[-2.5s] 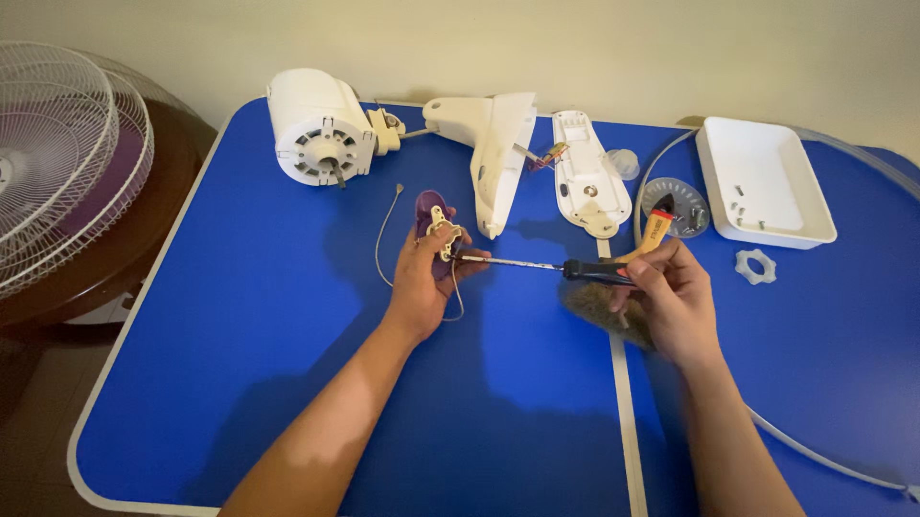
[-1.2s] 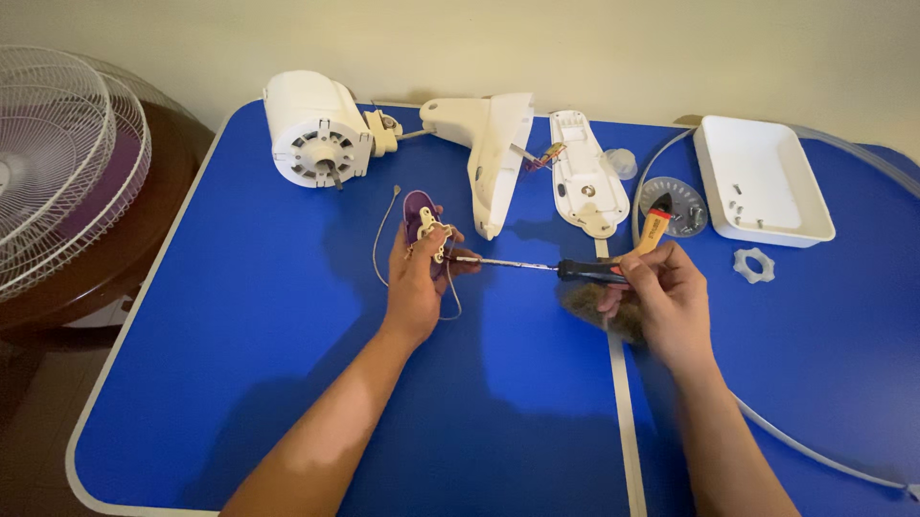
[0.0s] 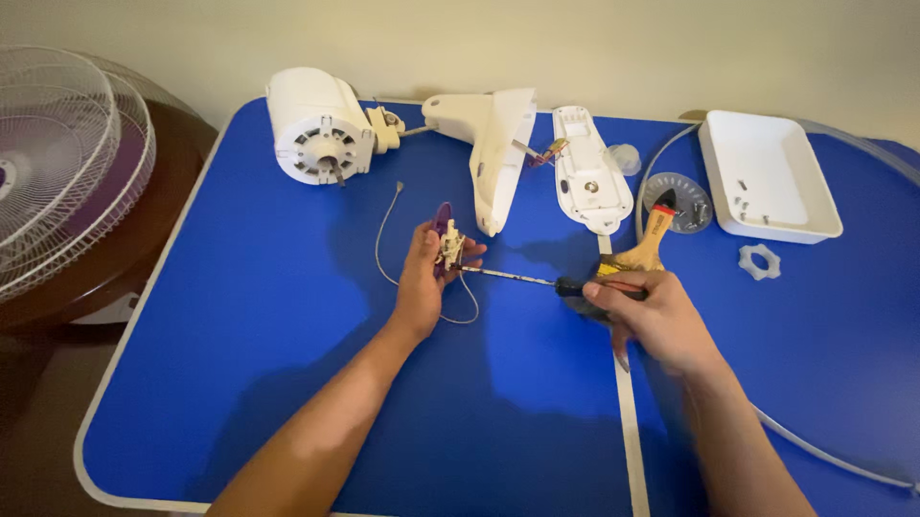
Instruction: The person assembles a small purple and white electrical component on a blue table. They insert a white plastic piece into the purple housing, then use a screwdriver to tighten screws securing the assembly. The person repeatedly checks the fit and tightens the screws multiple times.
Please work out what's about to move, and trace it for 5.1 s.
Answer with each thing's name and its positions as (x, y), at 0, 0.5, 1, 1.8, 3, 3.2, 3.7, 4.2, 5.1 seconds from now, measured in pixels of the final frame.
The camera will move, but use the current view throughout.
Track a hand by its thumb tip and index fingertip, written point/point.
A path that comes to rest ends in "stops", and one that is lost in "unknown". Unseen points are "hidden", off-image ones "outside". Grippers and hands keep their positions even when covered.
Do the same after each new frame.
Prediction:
screwdriver with black and red handle: (558, 284) (541, 299) (541, 298) (552, 275) (559, 277) (561, 278) (559, 285) (537, 276) (559, 290)
left hand: (428, 230)/(454, 227) (409, 224)/(450, 220) (413, 225)/(449, 221) (419, 222)/(452, 214) (436, 228)/(448, 211) (438, 230)/(454, 211) (440, 232)/(456, 213) (409, 220)/(437, 202) (433, 233)/(458, 220)
right hand: (589, 288)/(589, 308) (565, 327)/(573, 302) (562, 319)/(566, 307) (575, 291)/(580, 273) (578, 306)/(590, 274) (584, 308)/(594, 273) (588, 298)/(585, 301) (561, 311)/(570, 274) (576, 310)/(579, 299)

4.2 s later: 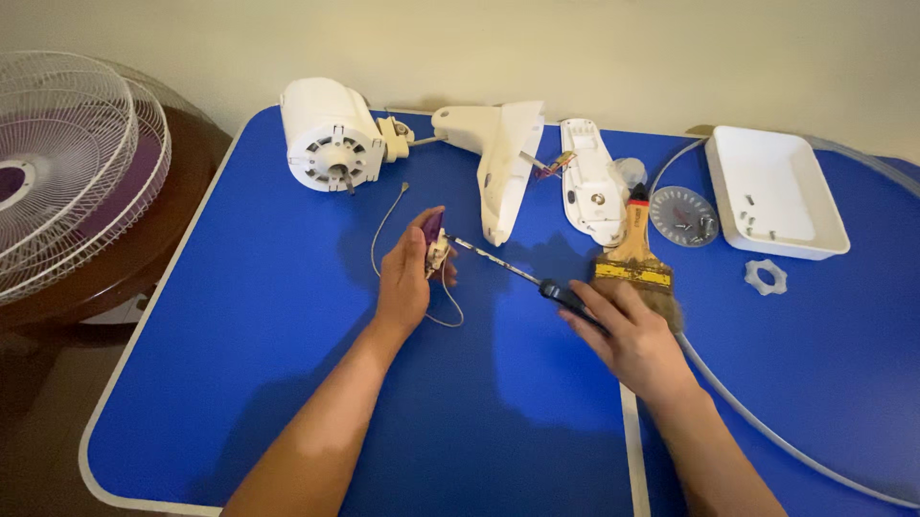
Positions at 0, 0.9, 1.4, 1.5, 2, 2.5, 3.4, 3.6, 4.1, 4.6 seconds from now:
purple switch housing with white knob and pull cord: (436, 244) (455, 256) (446, 247) (449, 249) (466, 275) (524, 305) (523, 288) (511, 289) (524, 294) (528, 299)
screwdriver with black and red handle: (542, 286) (563, 300) (604, 258) (597, 264) (563, 277) stops
left hand: (415, 227)/(444, 210) (439, 241)/(463, 229) (424, 241)/(458, 223) (436, 246)/(462, 233) (423, 240)/(488, 240) (517, 314)/(538, 273) (518, 297)/(527, 256) (522, 301)/(514, 261) (538, 313)/(518, 267) (543, 319)/(523, 274)
right hand: (565, 321)/(575, 285) (580, 320)/(582, 309) (620, 291)/(624, 265) (609, 295)/(620, 269) (564, 317)/(579, 283) (520, 324)/(544, 281) (536, 328)/(536, 291) (537, 326)/(533, 296) (549, 325)/(568, 286) (552, 326)/(558, 309)

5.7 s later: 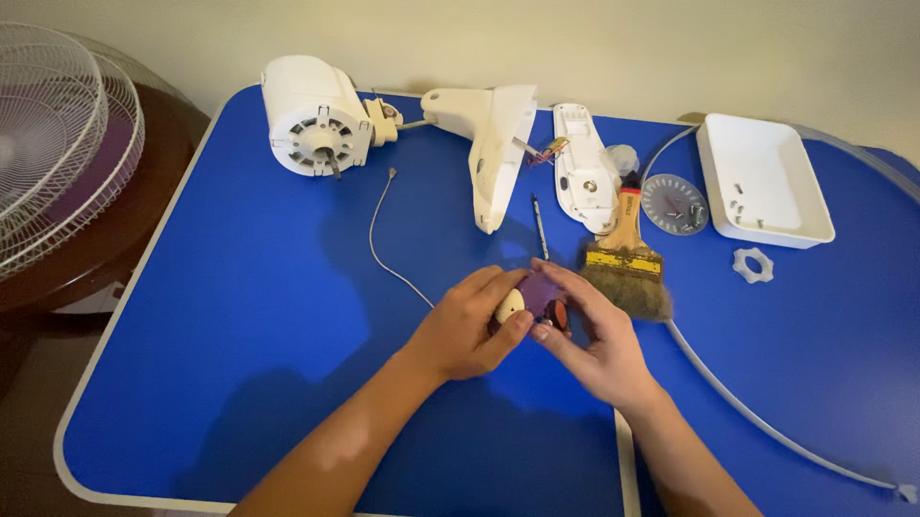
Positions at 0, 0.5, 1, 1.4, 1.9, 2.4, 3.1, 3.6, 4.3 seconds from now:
purple switch housing with white knob and pull cord: (526, 300) (528, 288) (535, 292) (540, 299) (542, 303) (546, 304) (547, 303) (546, 300) (531, 277)
left hand: (529, 315)/(526, 275) (539, 314)/(520, 269) (540, 318)/(523, 277) (538, 324)/(546, 285) (557, 324)/(533, 297) (553, 334)/(540, 272) (557, 327)/(544, 288) (553, 325)/(541, 284) (538, 302)/(530, 261)
right hand: (536, 331)/(543, 270) (555, 311)/(561, 256) (572, 289)/(558, 261) (575, 286)/(556, 268) (574, 282)/(557, 269) (580, 279)/(563, 267) (582, 279)/(563, 268) (583, 278)/(563, 271) (569, 297)/(578, 254)

